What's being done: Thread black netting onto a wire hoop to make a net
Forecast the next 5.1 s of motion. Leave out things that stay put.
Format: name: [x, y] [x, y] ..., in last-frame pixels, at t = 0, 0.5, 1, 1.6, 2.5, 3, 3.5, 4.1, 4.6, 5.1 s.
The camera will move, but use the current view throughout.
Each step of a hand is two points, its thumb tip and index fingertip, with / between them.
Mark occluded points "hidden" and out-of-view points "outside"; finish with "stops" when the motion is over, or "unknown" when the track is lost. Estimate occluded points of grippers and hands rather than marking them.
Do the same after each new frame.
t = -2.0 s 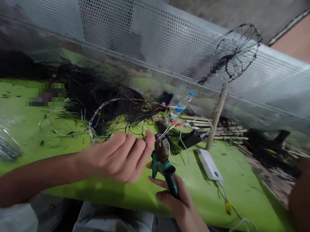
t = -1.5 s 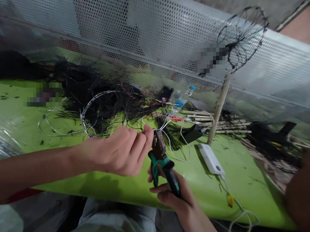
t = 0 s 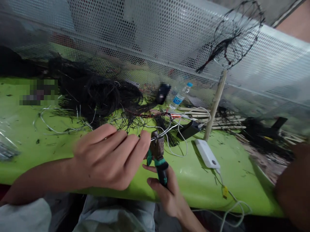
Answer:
green and black pliers: [159, 160] [157, 159] [153, 153] [162, 156] [167, 160] [164, 158] [150, 146] [146, 138] [149, 147] [150, 148]
wire hoop with black netting: [133, 124] [130, 121] [127, 119] [136, 134] [139, 114] [138, 115] [122, 112] [117, 107] [118, 115] [121, 119]
left hand: [147, 139]/[145, 134] [144, 138]/[144, 132] [139, 133]/[140, 131] [151, 140]/[147, 149] [149, 142]/[147, 150] [147, 143]/[147, 148] [133, 133]/[134, 134] [125, 124]/[126, 124] [126, 125]/[128, 123] [125, 130]/[129, 128]
right hand: [148, 178]/[148, 156] [147, 175]/[146, 154] [151, 170]/[147, 162] [163, 167]/[156, 155] [165, 166]/[161, 144] [163, 164]/[158, 143] [153, 155]/[146, 140] [147, 150]/[139, 136] [150, 158]/[146, 144] [151, 160]/[148, 147]

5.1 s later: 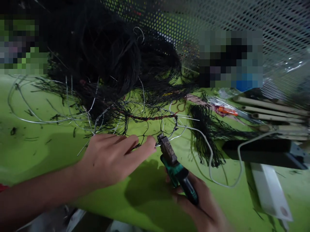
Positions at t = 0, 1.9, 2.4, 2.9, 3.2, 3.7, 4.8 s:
green and black pliers: [176, 168] hidden [174, 186] [171, 187] [182, 210] [159, 226] [24, 139]
wire hoop with black netting: [135, 119] [135, 127] [133, 123] [138, 123] [134, 126] hidden hidden
left hand: [141, 143]/[150, 142] [143, 153]/[149, 149] [144, 154]/[148, 149] [143, 151]/[150, 147] [148, 147]/[153, 144] unknown

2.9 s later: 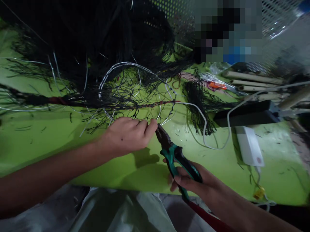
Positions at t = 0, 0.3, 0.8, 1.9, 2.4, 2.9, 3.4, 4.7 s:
green and black pliers: [173, 155] [186, 168] [168, 181] [13, 125] stops
wire hoop with black netting: [137, 98] [134, 99] hidden hidden hidden hidden [160, 135] hidden
left hand: [145, 124]/[152, 121] [151, 119]/[155, 116] unknown
right hand: [173, 173]/[169, 167] [195, 185]/[183, 184] [172, 198]/[162, 182] [62, 154]/[60, 142] [129, 110]/[126, 103] [141, 109]/[143, 105] [214, 113]/[206, 117] unknown

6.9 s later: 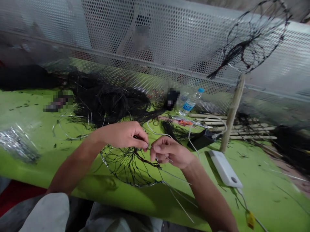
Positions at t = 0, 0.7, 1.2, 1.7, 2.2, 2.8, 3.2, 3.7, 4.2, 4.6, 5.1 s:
wire hoop with black netting: [132, 164] [140, 159] [138, 174] [133, 173] [131, 167] [131, 165] [129, 171] [129, 171] [128, 175] [128, 175] [130, 178]
left hand: [148, 148]/[142, 151] [151, 143]/[146, 148] [151, 140]/[142, 149] [145, 148]/[149, 150] [139, 145]/[141, 148] [143, 152]/[141, 155] [139, 151]/[142, 154] [138, 150]/[140, 153] [142, 152]/[144, 150] [143, 154]/[146, 152] [143, 158]/[147, 156]
right hand: [152, 148]/[150, 159] [158, 143]/[153, 155] [187, 166]/[186, 174] [160, 156]/[153, 163] [153, 157]/[150, 162] [147, 151]/[146, 158] [149, 160]/[155, 164] [149, 157]/[152, 162] [152, 160]/[151, 164] [148, 160]/[154, 166] [152, 167]/[150, 170]

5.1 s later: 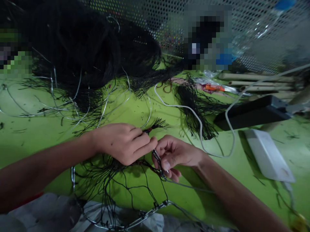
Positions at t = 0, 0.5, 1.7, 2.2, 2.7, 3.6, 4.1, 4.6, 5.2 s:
wire hoop with black netting: [120, 184] [117, 178] [107, 173] [104, 179] [107, 192] [109, 190] [107, 186] [97, 204] hidden
left hand: [145, 146]/[152, 142] [144, 137]/[152, 131] [128, 130]/[141, 136] [133, 133]/[142, 136] [135, 146]/[140, 147] [135, 149]/[145, 150] [135, 147]/[149, 148] [132, 153]/[146, 146] unknown
right hand: [162, 167]/[157, 167] [152, 157]/[159, 155] [173, 127]/[170, 126] [179, 128]/[177, 131] [173, 138]/[172, 143] [171, 136]/[168, 138] [168, 140]/[165, 141] [184, 122]/[183, 121] unknown

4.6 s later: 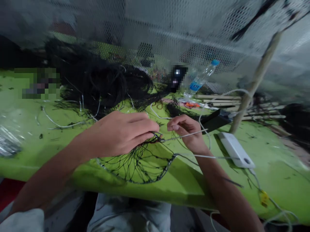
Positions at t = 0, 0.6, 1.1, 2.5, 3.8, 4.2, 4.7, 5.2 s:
wire hoop with black netting: [136, 157] hidden [174, 188] [172, 192] [136, 129] [144, 139] [181, 159] [157, 122]

